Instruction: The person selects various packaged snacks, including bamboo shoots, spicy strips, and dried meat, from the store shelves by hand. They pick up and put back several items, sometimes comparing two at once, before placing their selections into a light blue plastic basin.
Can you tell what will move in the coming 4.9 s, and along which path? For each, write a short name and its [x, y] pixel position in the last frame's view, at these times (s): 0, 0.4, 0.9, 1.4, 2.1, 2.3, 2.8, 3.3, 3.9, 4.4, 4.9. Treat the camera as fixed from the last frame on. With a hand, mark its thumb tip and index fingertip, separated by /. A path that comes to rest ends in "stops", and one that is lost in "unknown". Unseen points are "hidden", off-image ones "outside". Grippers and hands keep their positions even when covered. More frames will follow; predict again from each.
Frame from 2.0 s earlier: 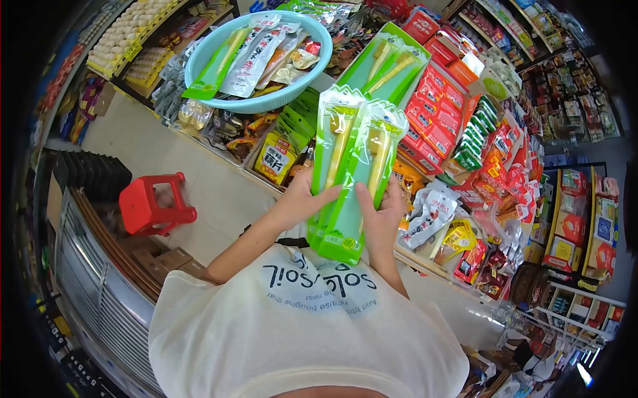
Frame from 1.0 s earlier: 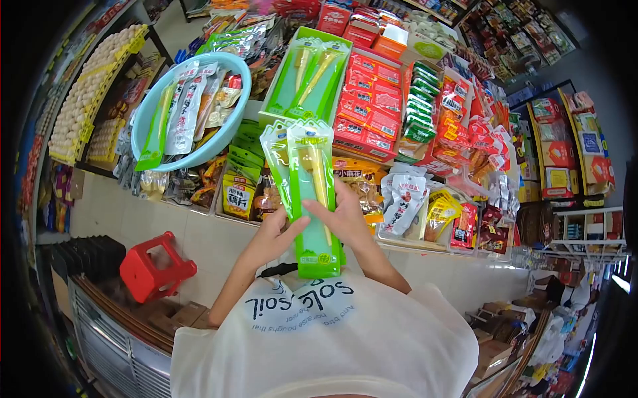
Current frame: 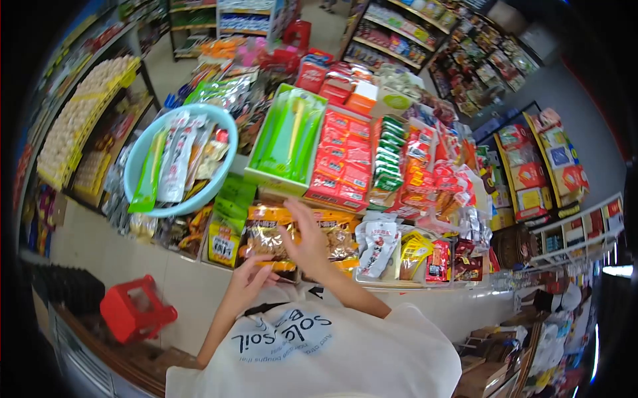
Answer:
single green bamboo shoot packet: [150, 171] [150, 171] [150, 171] [150, 171] [158, 162] [158, 165] [147, 161] [238, 207] [256, 204] [329, 176] [304, 138]
left hand: [270, 269]/[274, 259] [284, 269]/[285, 265] [296, 273]/[297, 267] [245, 232]/[252, 228] [168, 178]/[146, 166] [164, 174]/[141, 155] [136, 170]/[126, 161] [205, 233]/[198, 224] [219, 234]/[216, 227] [213, 244]/[215, 239] [207, 247]/[210, 240]
right hand: [282, 228]/[289, 203] [288, 254]/[287, 243] [299, 255]/[295, 247] [288, 261]/[282, 255] [270, 262]/[265, 255] [261, 262]/[255, 256] [237, 256]/[232, 249] [221, 243]/[238, 211] [245, 240]/[260, 211] [324, 180]/[339, 166] [263, 182]/[280, 161]

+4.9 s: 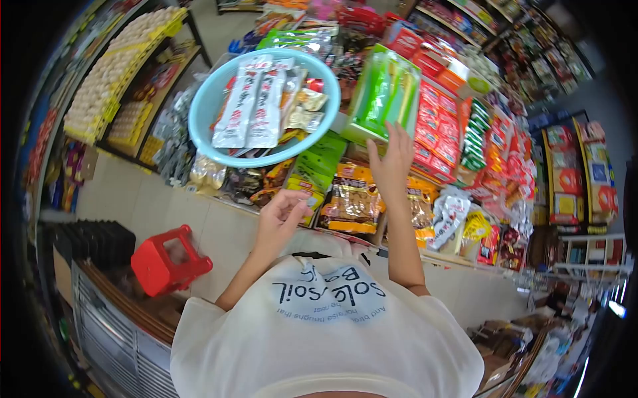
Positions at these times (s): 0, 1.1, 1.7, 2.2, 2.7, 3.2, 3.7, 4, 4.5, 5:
long white dried meat packet: [241, 101] [242, 96] [244, 87] [255, 78] [380, 111] [413, 211] [473, 230] [478, 225] [423, 228] [418, 233]
long white dried meat packet: [268, 103] [268, 103] [259, 93] [265, 82] [395, 158] [430, 225] [488, 245] [485, 246] [449, 238] [452, 235]
left hand: [304, 204]/[306, 197] [281, 143]/[254, 104] [250, 128]/[246, 110] [228, 119]/[228, 101] [319, 163]/[338, 151] [379, 243]/[396, 235] [373, 242]/[383, 235] [386, 242]/[396, 223] [399, 263]/[403, 235] [408, 254]/[408, 234]

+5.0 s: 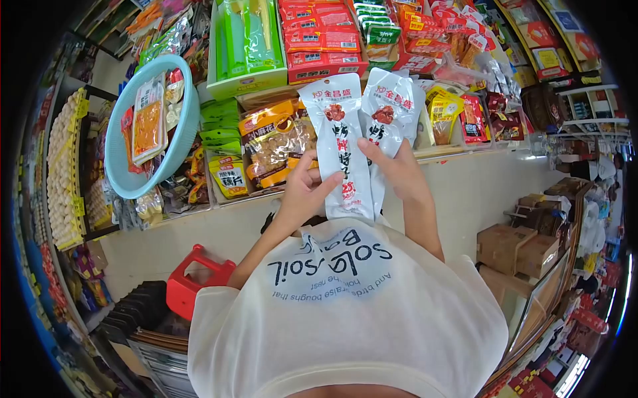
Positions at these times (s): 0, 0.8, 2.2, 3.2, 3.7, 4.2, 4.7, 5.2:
long white dried meat packet: [339, 147] [352, 149] [327, 137] [340, 148] [346, 146] [443, 106] [403, 115] [404, 117]
long white dried meat packet: [386, 129] [392, 127] [438, 97] [439, 99] [426, 101] stops
left hand: [340, 177]/[332, 154] [348, 168]/[344, 157] [320, 151]/[318, 143] [333, 156]/[330, 150] [339, 158]/[336, 150] [353, 163]/[354, 154] [338, 168]/[340, 157] [338, 179]/[347, 149]
right hand: [359, 144]/[363, 125] [378, 132]/[371, 125] [430, 104]/[432, 98] [437, 105]/[436, 94] [422, 111]/[431, 98] [447, 104]/[454, 91] [409, 114]/[418, 101] [412, 117]/[421, 103]

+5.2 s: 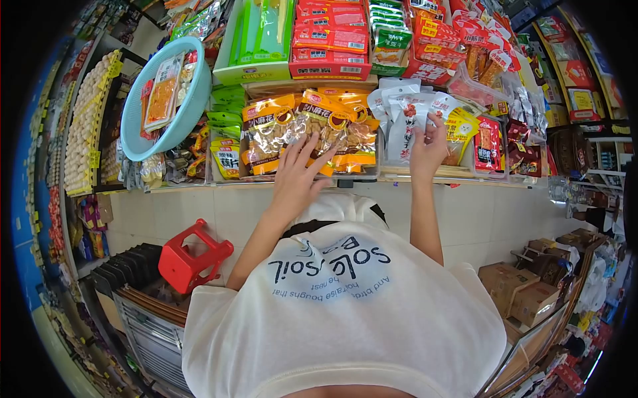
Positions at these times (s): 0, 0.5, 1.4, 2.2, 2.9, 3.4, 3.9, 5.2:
clear packets of orange spicy mushrooms: [163, 94] [163, 94] [163, 94] [163, 94] [162, 93] [106, 80] [268, 144] [494, 148]
left hand: [323, 178]/[335, 150] [343, 159]/[346, 130] [260, 143]/[251, 136] [256, 144]/[250, 137] [179, 119]/[155, 101] [100, 125]/[94, 114] [244, 204]/[252, 190] [459, 178]/[453, 156]
right hand: [416, 129]/[428, 116] [395, 128]/[414, 115] [346, 139]/[347, 126] [346, 140]/[347, 128] [347, 138]/[347, 129] [338, 140]/[348, 127] [264, 166]/[280, 148] [497, 155]/[502, 138]

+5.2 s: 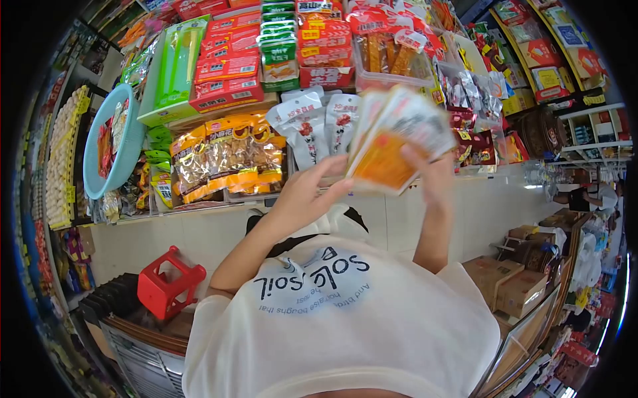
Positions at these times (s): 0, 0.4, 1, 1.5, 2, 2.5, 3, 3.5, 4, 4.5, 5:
clear packets of orange spicy mushrooms: [399, 141] [458, 158] [463, 139] [381, 109] stops
yellow snack packets: hidden [385, 135] [384, 154] [385, 153] [387, 143] stops
red-ended spicy strip packet: hidden hidden hidden hidden hidden hidden [96, 154] [96, 154] [106, 139] [89, 144] [129, 170]
red-ended spicy strip packet: hidden hidden hidden hidden hidden hidden [97, 159] [97, 159] [107, 145] [90, 148] [135, 175]
red-ended spicy strip packet: hidden hidden hidden hidden hidden hidden [98, 164] [98, 164] [94, 158] [90, 151] [137, 178]
left hand: [349, 184]/[346, 161] [391, 146]/[393, 118] [381, 150]/[386, 140] [383, 158]/[388, 147] [376, 147]/[385, 131] [242, 173]/[237, 166] [154, 161]/[147, 156] [87, 168]/[79, 166] [113, 139]/[104, 139] [94, 142]/[86, 137] [127, 173]/[144, 151]
right hand: [404, 149]/[413, 128] [465, 164]/[467, 160] [465, 148]/[469, 144] [398, 114]/[398, 105] [407, 122]/[411, 111] [327, 161]/[324, 155] [244, 164]/[236, 159] [200, 176]/[197, 152] [199, 174]/[194, 150] [199, 176]/[194, 152] [145, 171]/[158, 137]

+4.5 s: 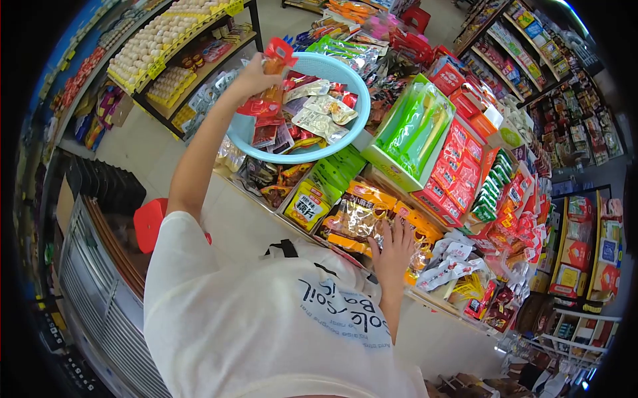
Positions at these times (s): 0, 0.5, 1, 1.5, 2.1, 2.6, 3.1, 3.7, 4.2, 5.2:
red-ended spicy strip packet: [271, 78] [384, 224] [404, 266] [464, 301] [532, 264] [531, 280] [531, 280] [531, 280] hidden hidden
red-ended spicy strip packet: [267, 82] [368, 220] [369, 252] [428, 291] [436, 307] [443, 308] [454, 303] [489, 308] [545, 281] [521, 262]
red-ended spicy strip packet: [263, 85] [365, 223] [366, 254] [426, 293] [436, 309] [440, 309] [439, 305] [483, 314] [444, 302] [542, 290]
left hand: [280, 84]/[268, 63] [378, 222]/[394, 211] [385, 253]/[390, 239] [442, 293]/[443, 283] [452, 307]/[450, 295] [453, 311]/[450, 287] [444, 309]/[444, 298] [457, 310]/[457, 287] [452, 312]/[452, 302] [449, 322]/[450, 311]
right hand: [372, 240]/[387, 222] [391, 236]/[412, 214] [421, 259]/[436, 252] [475, 289]/[475, 283] [546, 263]/[549, 257] [459, 299]/[472, 282] [472, 300]/[486, 277] [503, 303]/[519, 279] [553, 283]/[567, 283] [548, 286]/[554, 283]

